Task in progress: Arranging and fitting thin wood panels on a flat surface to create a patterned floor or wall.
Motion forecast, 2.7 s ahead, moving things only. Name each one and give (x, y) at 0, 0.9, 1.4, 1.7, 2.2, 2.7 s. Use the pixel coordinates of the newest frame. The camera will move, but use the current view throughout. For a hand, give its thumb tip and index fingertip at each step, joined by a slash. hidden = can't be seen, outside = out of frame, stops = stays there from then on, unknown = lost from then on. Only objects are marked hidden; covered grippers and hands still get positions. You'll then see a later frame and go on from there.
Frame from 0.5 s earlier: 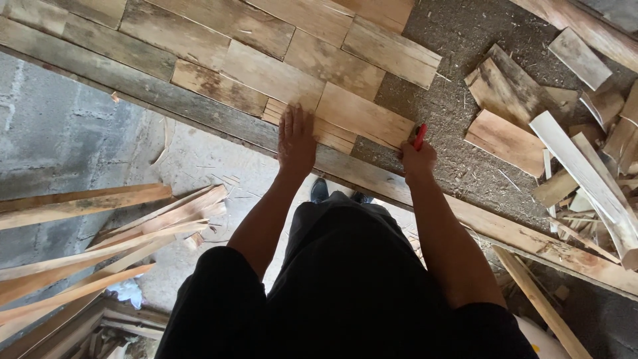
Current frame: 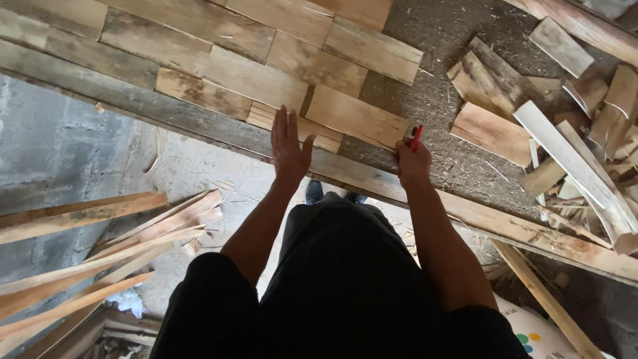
left hand: (315, 136)/(293, 110) (354, 134)/(350, 126) (342, 135)/(338, 138) (308, 136)/(303, 124) (312, 137)/(308, 122) (313, 134)/(311, 123)

